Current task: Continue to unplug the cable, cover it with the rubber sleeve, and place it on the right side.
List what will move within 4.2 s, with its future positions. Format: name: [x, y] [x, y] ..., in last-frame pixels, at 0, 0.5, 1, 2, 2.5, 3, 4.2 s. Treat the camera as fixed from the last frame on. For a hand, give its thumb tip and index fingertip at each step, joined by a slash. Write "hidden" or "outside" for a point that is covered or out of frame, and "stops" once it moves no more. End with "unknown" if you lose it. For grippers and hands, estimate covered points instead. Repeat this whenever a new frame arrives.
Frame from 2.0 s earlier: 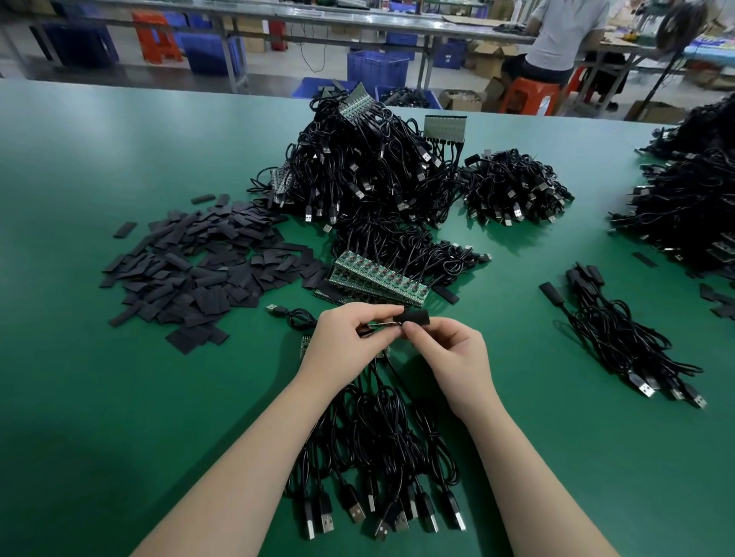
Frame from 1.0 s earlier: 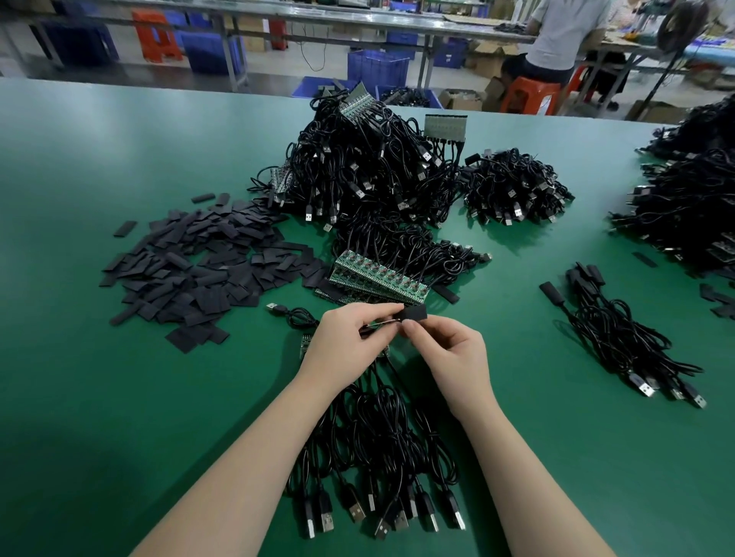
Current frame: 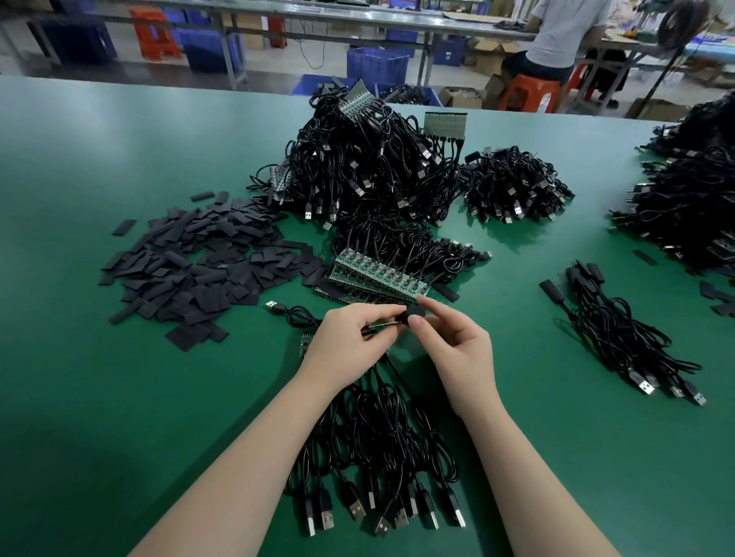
black rubber sleeve: [412, 312] [415, 315] [416, 317] [406, 314] [391, 312] [398, 311] [421, 318]
left hand: [397, 325]/[408, 301] [400, 327]/[411, 307] [408, 330]/[418, 311] [401, 330]/[413, 310] [396, 322]/[398, 312] [402, 320]/[399, 310] [406, 320]/[410, 315]
right hand: [410, 319]/[416, 298] [411, 324]/[416, 305] [413, 319]/[418, 308] [403, 324]/[407, 307] [397, 330]/[397, 310] [399, 330]/[397, 321] [408, 322]/[406, 315]

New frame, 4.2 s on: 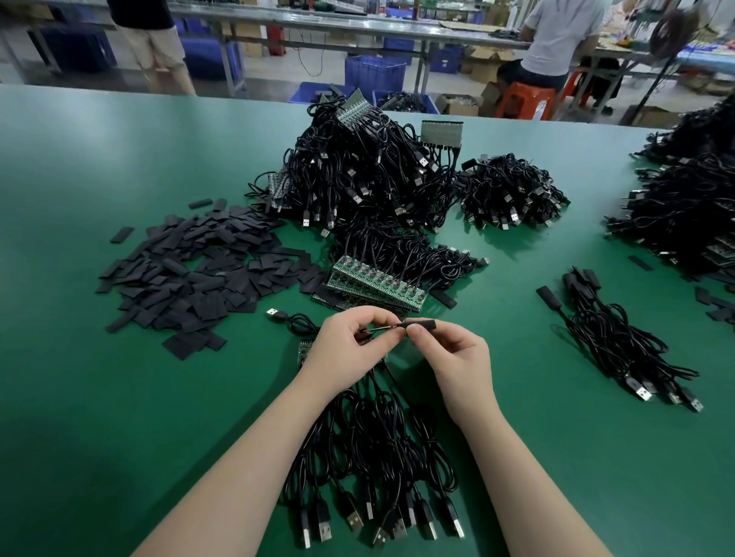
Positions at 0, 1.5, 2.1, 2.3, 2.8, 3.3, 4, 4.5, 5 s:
black rubber sleeve: [419, 325] [430, 324] [439, 319] [440, 321] [428, 325] stops
left hand: [404, 327]/[408, 322] [399, 327]/[409, 307] [398, 326]/[402, 311] [398, 327]/[404, 312] [400, 331]/[412, 316] stops
right hand: [406, 329]/[404, 323] [417, 328]/[418, 319] [429, 321]/[430, 316] [431, 319]/[431, 316] [416, 327]/[418, 322] [416, 328]/[417, 320] [416, 326]/[417, 324] [418, 326]/[417, 323] [412, 331]/[413, 324]

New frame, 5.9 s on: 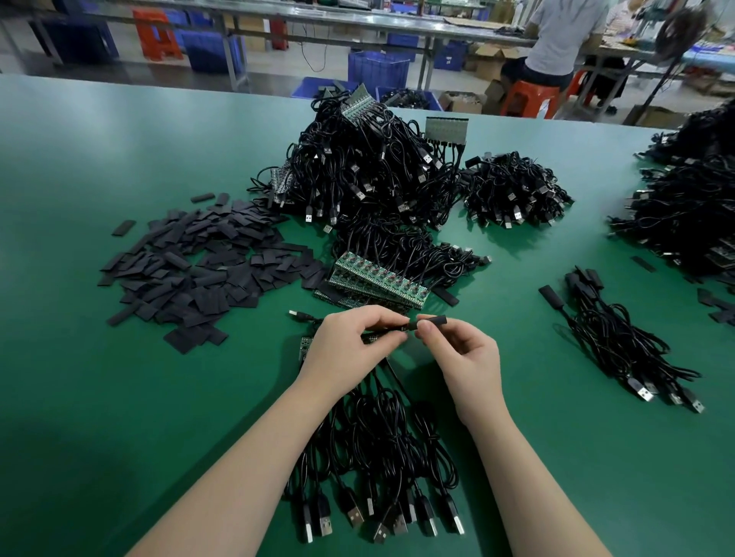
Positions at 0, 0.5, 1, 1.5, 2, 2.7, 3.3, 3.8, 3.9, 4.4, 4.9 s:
black USB cable with small circuit board: [327, 326] [330, 327] [333, 328] [333, 329] [329, 327] [331, 329] [331, 328] [381, 333] [381, 332] [500, 327] [555, 326]
black rubber sleeve: [431, 322] [431, 326] [434, 323] [428, 325] [411, 309] [418, 312] [415, 313] [457, 310] [455, 307] [555, 288] [515, 288]
left hand: [405, 333]/[410, 319] [404, 334]/[410, 323] [404, 335]/[408, 326] [406, 335]/[412, 320] [397, 325]/[397, 305] [401, 329]/[406, 309] [396, 328]/[405, 307] [402, 330]/[407, 318] [400, 328]/[406, 319] [387, 308]/[397, 296] [388, 312]/[399, 303]
right hand: [418, 323]/[417, 317] [414, 326]/[412, 326] [417, 326]/[414, 329] [410, 329]/[409, 334] [417, 326]/[428, 292] [418, 328]/[427, 293] [412, 327]/[429, 292] [437, 317]/[437, 325] [429, 319]/[428, 325] [519, 299]/[512, 300] [545, 324]/[561, 318]

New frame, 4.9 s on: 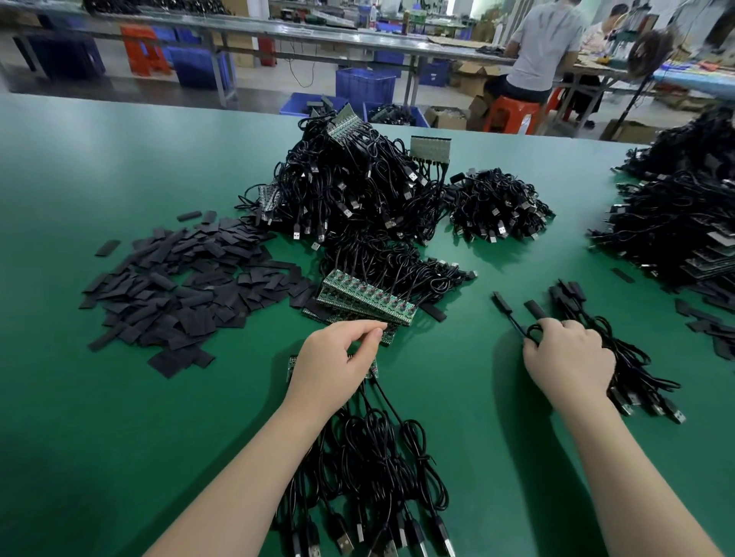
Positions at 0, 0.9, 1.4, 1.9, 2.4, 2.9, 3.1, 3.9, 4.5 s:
black USB cable with small circuit board: [540, 339] [574, 377] [574, 377] [572, 361] [567, 352] [567, 352] [567, 352] hidden hidden
black rubber sleeve: [501, 302] [514, 330] [514, 330] [542, 303] stops
left hand: [375, 330]/[386, 320] [377, 332]/[387, 324] [377, 332]/[387, 325] [377, 333]/[387, 326] [356, 315]/[371, 307] [344, 314]/[358, 307] [351, 321]/[360, 301] [368, 340]/[371, 338] [370, 338]/[372, 337]
right hand: [530, 337]/[546, 331] [578, 344]/[580, 347] [528, 328]/[549, 327] [548, 334]/[557, 321] [460, 316]/[472, 326] [358, 348]/[369, 347] [360, 349]/[371, 335] [374, 345]/[378, 354] [374, 353]/[382, 355]

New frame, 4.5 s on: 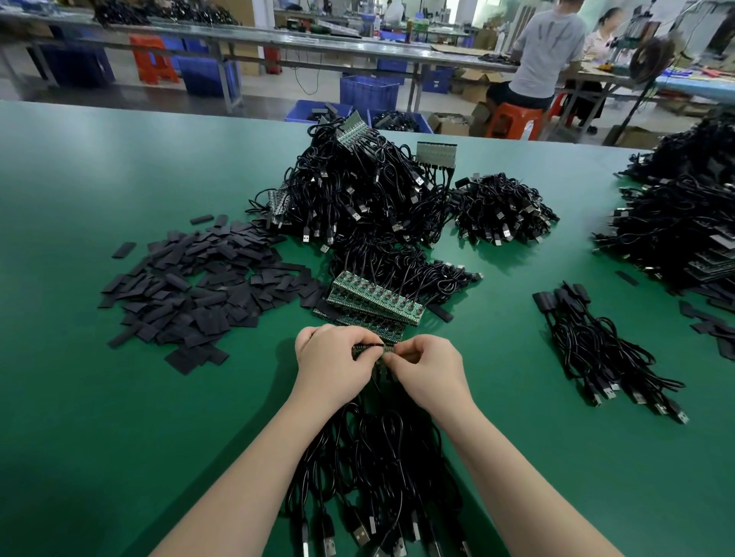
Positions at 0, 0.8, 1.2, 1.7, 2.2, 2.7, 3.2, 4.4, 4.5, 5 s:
black USB cable with small circuit board: [432, 450] [432, 449] [431, 448] [429, 448] [428, 443] [425, 440] [424, 435] [459, 403] [467, 391] [356, 284]
left hand: [379, 337]/[382, 336] [383, 342]/[381, 331] [381, 343]/[377, 331] [386, 342]/[380, 330] [383, 337]/[381, 317] [395, 351]/[394, 341] [393, 342]/[396, 332] [389, 350]/[391, 340] [391, 352]/[392, 331] [250, 266]/[250, 242]
right hand: [384, 351]/[392, 353] [386, 352]/[387, 353] [383, 348]/[390, 354] [394, 349]/[398, 361] [402, 346]/[404, 350] [397, 343]/[400, 340] [396, 334]/[402, 335] [484, 306]/[483, 310] [504, 283]/[504, 289] [442, 220]/[448, 225]

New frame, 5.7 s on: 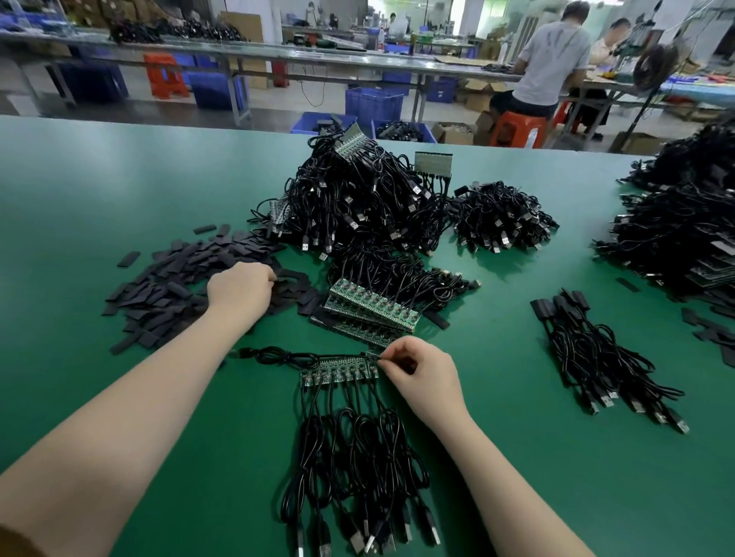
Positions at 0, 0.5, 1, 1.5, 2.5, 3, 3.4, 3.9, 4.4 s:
black rubber sleeve: [276, 279] [370, 317] [400, 335] [402, 339] [421, 334] [418, 336] [414, 339] [414, 340] [407, 340]
left hand: [263, 275]/[271, 273] [385, 319]/[393, 299] [393, 344]/[401, 322] [395, 350]/[403, 323] [374, 357]/[376, 344] [375, 343]/[386, 332] [382, 351]/[386, 335] stops
right hand: [379, 362]/[381, 360] [375, 357]/[383, 356] [403, 341]/[402, 333] [398, 348]/[397, 329] [410, 340]/[413, 333] [411, 340]/[412, 331] [407, 343]/[409, 337] [407, 344]/[409, 337] [401, 346]/[403, 337]

